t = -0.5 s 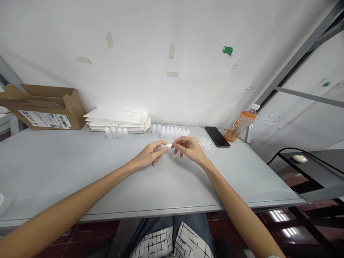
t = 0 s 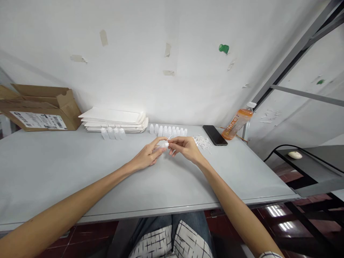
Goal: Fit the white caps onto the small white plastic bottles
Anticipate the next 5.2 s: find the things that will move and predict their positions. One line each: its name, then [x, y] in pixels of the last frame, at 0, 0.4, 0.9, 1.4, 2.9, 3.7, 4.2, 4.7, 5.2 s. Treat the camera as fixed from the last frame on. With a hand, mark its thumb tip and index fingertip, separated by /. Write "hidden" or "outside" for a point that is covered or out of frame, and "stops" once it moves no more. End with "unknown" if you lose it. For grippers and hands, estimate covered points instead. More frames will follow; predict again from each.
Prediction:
left hand: [166, 149]/[168, 141] [165, 148]/[165, 144] [166, 148]/[165, 147] [165, 150]/[164, 147] [168, 151]/[162, 149] [166, 147]/[163, 144] stops
right hand: [169, 145]/[167, 144] [168, 144]/[164, 146] [167, 145]/[170, 153] [167, 144]/[166, 148] [168, 145]/[167, 148] [168, 145]/[165, 145] [168, 146]/[167, 145] [168, 145]/[169, 150] [169, 142]/[170, 153]

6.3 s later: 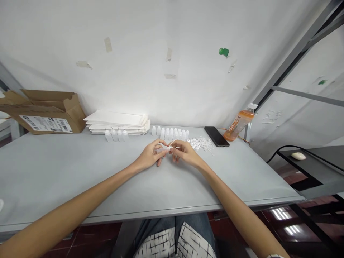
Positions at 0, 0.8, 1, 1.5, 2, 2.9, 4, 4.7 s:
left hand: [169, 150]/[167, 147] [168, 150]/[169, 151] [168, 152]/[169, 149] [168, 150]/[164, 157] [169, 153]/[170, 150] [167, 152]/[169, 151] [166, 147]/[170, 147] [167, 148]/[167, 150]
right hand: [169, 149]/[169, 149] [170, 147]/[171, 149] [170, 147]/[172, 152] [172, 144]/[172, 151] [170, 145]/[178, 156] [171, 145]/[176, 156] [176, 139]/[176, 141] [178, 141]/[177, 141]

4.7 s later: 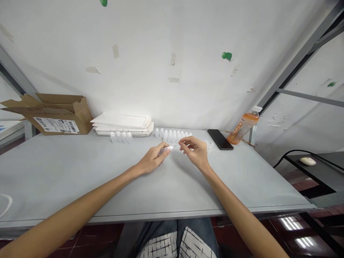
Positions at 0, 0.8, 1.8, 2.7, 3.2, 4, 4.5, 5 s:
small white plastic bottle: [167, 148] [164, 146] [166, 144] [145, 142] [135, 139] stops
white needle-tip cap: [171, 147] [167, 144] [169, 141] [146, 138] [135, 134] stops
left hand: [170, 150]/[170, 152] [167, 147]/[167, 149] [167, 147]/[168, 143] [123, 112]/[120, 127] [103, 107]/[111, 123] [108, 109]/[115, 125] [152, 138]/[155, 139] [164, 136]/[165, 132]
right hand: [181, 143]/[180, 143] [179, 144]/[179, 143] [173, 147]/[173, 140] [147, 141]/[147, 140] [135, 136]/[138, 135] [132, 142]/[137, 137] [164, 147]/[163, 150] [209, 133]/[208, 136]

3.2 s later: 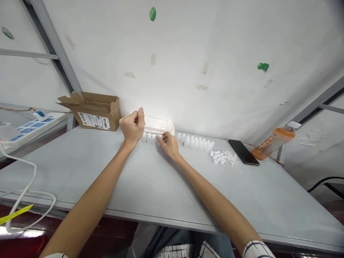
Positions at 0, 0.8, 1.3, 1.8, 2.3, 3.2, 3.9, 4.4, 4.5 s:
small white plastic bottle: [179, 138] [179, 138] [179, 138] [184, 140] [183, 140] [177, 142] [181, 146] stops
thin white tethered tip cover: hidden hidden hidden hidden hidden hidden [234, 157] [237, 149] [237, 147]
left hand: [142, 109]/[144, 124] [147, 111]/[148, 127] [179, 142]/[180, 144] [187, 141]/[188, 138] [187, 141]/[186, 142] [184, 144]/[181, 142] [187, 146]/[182, 149] [186, 148]/[181, 151] [187, 148]/[181, 152]
right hand: [159, 138]/[161, 137] [155, 144]/[159, 139] [189, 153]/[187, 155] [236, 145]/[233, 147] [233, 145]/[231, 148] [238, 146]/[236, 148] [238, 158]/[233, 156] [240, 149]/[237, 148] [240, 148]/[238, 148]

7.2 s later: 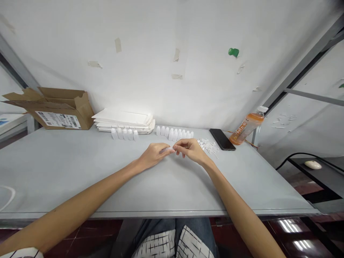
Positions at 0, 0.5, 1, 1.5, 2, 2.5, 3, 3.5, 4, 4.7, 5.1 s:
left hand: [174, 150]/[169, 154] [168, 143]/[162, 157] [167, 139]/[165, 151] [166, 136]/[164, 149] [168, 138]/[164, 153] [166, 139]/[164, 153] [168, 139]/[160, 152] [169, 141]/[159, 150] [171, 142]/[169, 148] [172, 143]/[173, 143] [173, 146]/[175, 141]
right hand: [174, 147]/[173, 151] [171, 150]/[171, 148] [168, 151]/[167, 149] [167, 151]/[164, 150] [169, 150]/[165, 146] [167, 150]/[166, 150] [169, 150]/[171, 149] [170, 147]/[173, 147] [172, 147]/[171, 145] [173, 145]/[174, 144] [174, 144]/[174, 142]

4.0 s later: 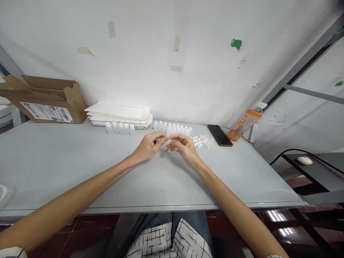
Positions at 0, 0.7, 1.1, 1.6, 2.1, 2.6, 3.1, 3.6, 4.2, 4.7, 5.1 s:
thin white tethered tip cover: [171, 140] [173, 139] [174, 138] [173, 139] [169, 145] [171, 147] [172, 148] [174, 148] [175, 142] [172, 143] [172, 145]
left hand: [169, 137]/[167, 143] [169, 138]/[171, 138] [171, 141]/[173, 137] [170, 143]/[172, 138] [168, 142]/[175, 141] [170, 140]/[173, 137] [168, 142]/[173, 138] [164, 143]/[175, 143] [167, 140]/[168, 134] [166, 140]/[168, 136] [167, 141]/[169, 138]
right hand: [170, 142]/[169, 140] [170, 140]/[172, 139] [172, 140]/[172, 137] [171, 141]/[172, 139] [173, 141]/[173, 140] [174, 139]/[173, 136] [172, 141]/[172, 141] [173, 142]/[175, 142] [187, 129]/[184, 131] [196, 141]/[196, 143] [194, 144]/[193, 146]

